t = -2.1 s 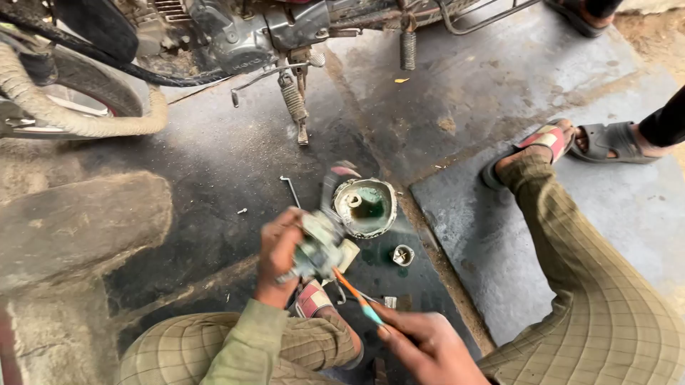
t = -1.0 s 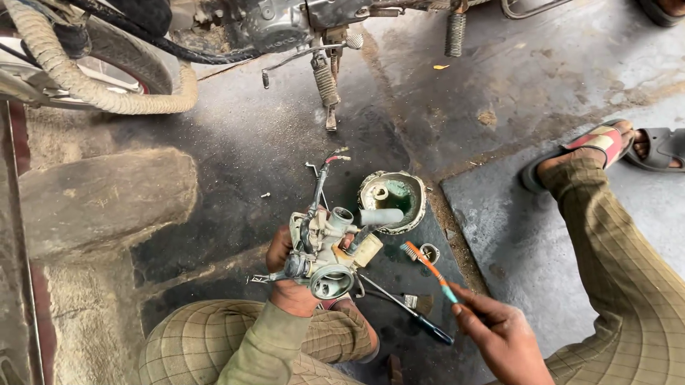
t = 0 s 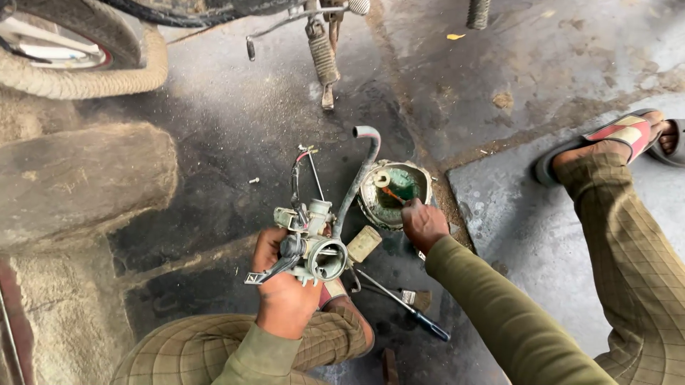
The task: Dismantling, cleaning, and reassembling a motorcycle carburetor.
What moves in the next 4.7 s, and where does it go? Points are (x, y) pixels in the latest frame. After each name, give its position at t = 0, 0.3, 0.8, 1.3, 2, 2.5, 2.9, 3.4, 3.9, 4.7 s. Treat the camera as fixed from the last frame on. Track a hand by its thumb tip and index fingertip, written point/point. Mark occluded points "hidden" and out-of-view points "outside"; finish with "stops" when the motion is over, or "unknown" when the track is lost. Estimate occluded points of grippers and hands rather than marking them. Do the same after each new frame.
metal carburetor with hose: (314, 244) (312, 247) (318, 258) (343, 268) (350, 265) (348, 269) (342, 272) (342, 286) (333, 276) (322, 271)
orange and teal toothbrush: (396, 197) (394, 204) (447, 301) (394, 332) (389, 320) (396, 318) (403, 342) (390, 333) (391, 327) (383, 350)
left hand: (280, 231)/(298, 223) (280, 233)/(302, 220) (286, 238)/(309, 226) (322, 245)/(336, 237) (329, 237)/(342, 247) (334, 251)/(337, 241) (302, 235)/(331, 221) (340, 269)/(344, 264) (306, 254)/(330, 247) (288, 243)/(308, 228)
right hand: (406, 210)/(407, 214) (403, 219)/(410, 230) (504, 359)/(494, 331) (429, 381)/(412, 353) (418, 375)/(409, 332) (443, 368)/(427, 334) outside/(448, 370) (433, 383)/(422, 356) (440, 378)/(422, 346) outside/(415, 374)

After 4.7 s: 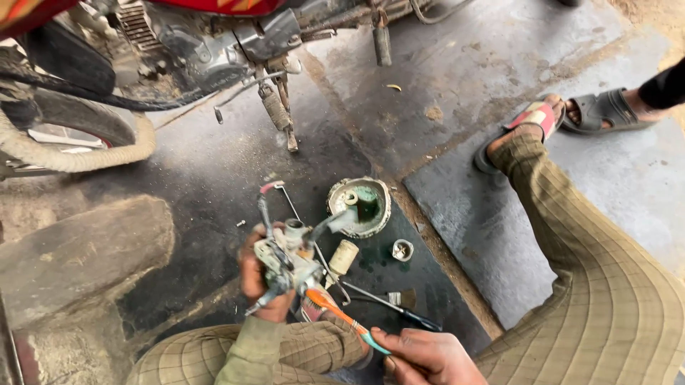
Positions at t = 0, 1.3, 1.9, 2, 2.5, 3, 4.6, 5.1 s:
metal carburetor with hose: (288, 263) (282, 267) (290, 268) (294, 268) (302, 274) (299, 273) (273, 303) (286, 285)
orange and teal toothbrush: (348, 320) (384, 317) (358, 308) (352, 313) (347, 315) (350, 314) hidden (429, 331)
left hand: (256, 243)/(271, 228) (265, 245)/(285, 234) (267, 253)/(283, 236) (281, 248)/(293, 240) (274, 256)/(288, 242) (278, 252)/(292, 243) (237, 290)/(269, 258) (256, 277)/(266, 246)
right hand: (392, 360)/(376, 334) (431, 354)/(421, 331) (411, 346)/(394, 327) (398, 356)/(382, 330) (381, 355)/(367, 326) (379, 347)/(368, 319) unknown

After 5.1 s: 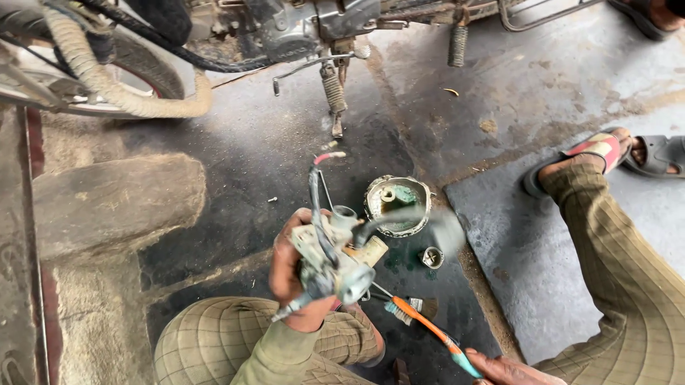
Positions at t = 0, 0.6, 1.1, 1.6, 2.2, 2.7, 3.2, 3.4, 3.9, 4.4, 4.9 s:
metal carburetor with hose: (333, 260) (348, 248) (363, 259) (342, 260) (354, 254) (360, 250) (367, 256) (365, 262) (372, 263) (364, 250) (295, 223)
orange and teal toothbrush: (437, 334) (457, 311) (413, 297) (421, 307) (448, 310) (420, 278) (409, 283) (411, 294) (414, 297) (402, 293) (403, 211)
left hand: (306, 246)/(317, 218) (314, 226)/(336, 214) (335, 233)/(345, 242) (314, 233)/(335, 236) (324, 230)/(347, 219) (341, 237)/(355, 237) (348, 234)/(349, 239) (351, 239)/(347, 245) (357, 235)/(354, 245) (341, 224)/(345, 228) (270, 202)/(291, 195)
right hand: (490, 371)/(476, 361) (511, 353)/(509, 333) (479, 337)/(452, 308) (494, 352)/(474, 328) (499, 350)/(498, 329) (475, 321)/(456, 295) (458, 321)/(438, 285) (439, 315)/(430, 295) (438, 314)/(441, 288) (443, 322)/(429, 294) (423, 215)/(424, 220)

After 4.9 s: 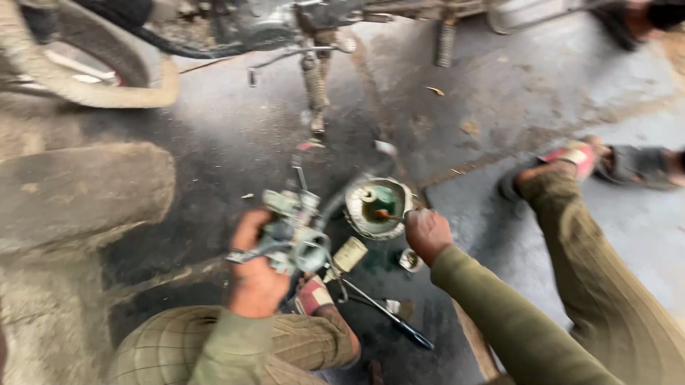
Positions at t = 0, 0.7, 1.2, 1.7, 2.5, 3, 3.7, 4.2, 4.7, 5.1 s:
metal carburetor with hose: (291, 235) (316, 239) (337, 249) (354, 276) (354, 256) (332, 262) (341, 264) (330, 256) (351, 261) (366, 268)
orange and teal toothbrush: (394, 218) (411, 222) (410, 316) (409, 337) (432, 337) (479, 323) outside outside outside outside
left hand: (265, 213)/(287, 206) (292, 223)/(303, 212) (304, 229)/(327, 219) (325, 246)/(330, 247) (327, 237)/(333, 235) (299, 239)/(320, 230) (310, 242)/(330, 238) (308, 232)/(334, 239) (319, 234)/(343, 237) (339, 243)/(340, 252)
right hand: (413, 223)/(415, 227) (437, 260)/(428, 244) (426, 322)/(415, 291) (425, 320)/(408, 300) (423, 316)/(413, 291) (472, 314)/(469, 296) (469, 349)/(458, 315) (510, 349)/(504, 316) (513, 369)/(479, 314) (500, 378)/(468, 319)

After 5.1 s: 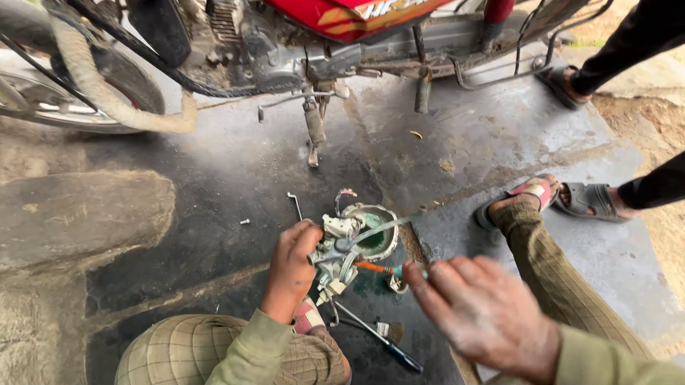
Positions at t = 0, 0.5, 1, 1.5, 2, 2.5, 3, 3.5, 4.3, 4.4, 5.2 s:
metal carburetor with hose: (336, 255) (335, 259) (338, 263) (311, 267) (274, 233) (241, 227) (244, 242) (233, 245) (286, 257) (263, 259) (242, 259)
orange and teal toothbrush: (383, 269) (377, 270) (378, 278) (427, 282) (392, 250) (377, 237) stops
dark-handled paintbrush: (385, 329) (385, 329) (385, 329) (385, 329) (385, 329) (383, 351) (382, 366) (392, 343) (358, 289) (380, 269) (360, 233)
screwdriver with dark blue handle: (384, 341) (384, 341) (384, 341) (384, 341) (384, 341) (384, 341) (370, 332) (343, 377) stops
left hand: (314, 232)/(314, 243) (321, 234)/(315, 248) (322, 235)/(315, 249) (293, 239)/(307, 247) (246, 220)/(269, 213) (209, 219)/(241, 213) (210, 228)/(236, 222) (193, 233)/(225, 225) (258, 247)/(277, 238) (239, 254)/(257, 244) (212, 259)/(229, 251)
right hand: (437, 310)/(412, 264) (416, 299)/(397, 270) (411, 296)/(405, 278) (451, 304)/(454, 287) (405, 251)/(402, 248) (365, 329)/(358, 323) (377, 354)/(383, 353) (398, 356)/(383, 347) (374, 296)/(373, 291) (384, 278)/(385, 275) (366, 247)/(368, 240)

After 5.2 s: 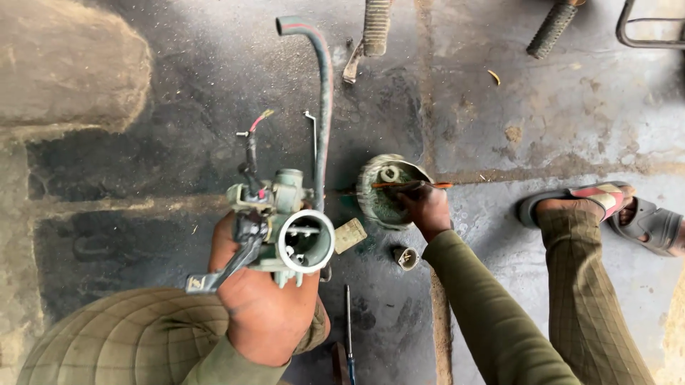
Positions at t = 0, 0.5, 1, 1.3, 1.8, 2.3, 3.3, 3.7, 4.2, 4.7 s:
metal carburetor with hose: (284, 227) (296, 228) (346, 246) (371, 276) (381, 283) (380, 268) (386, 287) (373, 272) stops
dark-handled paintbrush: (412, 188) (415, 189) outside outside outside outside outside outside outside outside
left hand: (238, 220)/(266, 212) (257, 216)/(277, 207) (321, 227)/(335, 221) (335, 243)/(365, 253) (347, 248)/(368, 261) (344, 241)/(369, 251) (349, 242)/(377, 257) (348, 239)/(368, 262) (345, 243)/(363, 265) (350, 243)/(365, 259)
right hand: (400, 195)/(403, 186) (406, 195)/(411, 191) (531, 373)/(545, 346) outside/(495, 380) (452, 376)/(478, 384) (444, 374)/outside outside (465, 382)/outside outside outside/(561, 378)

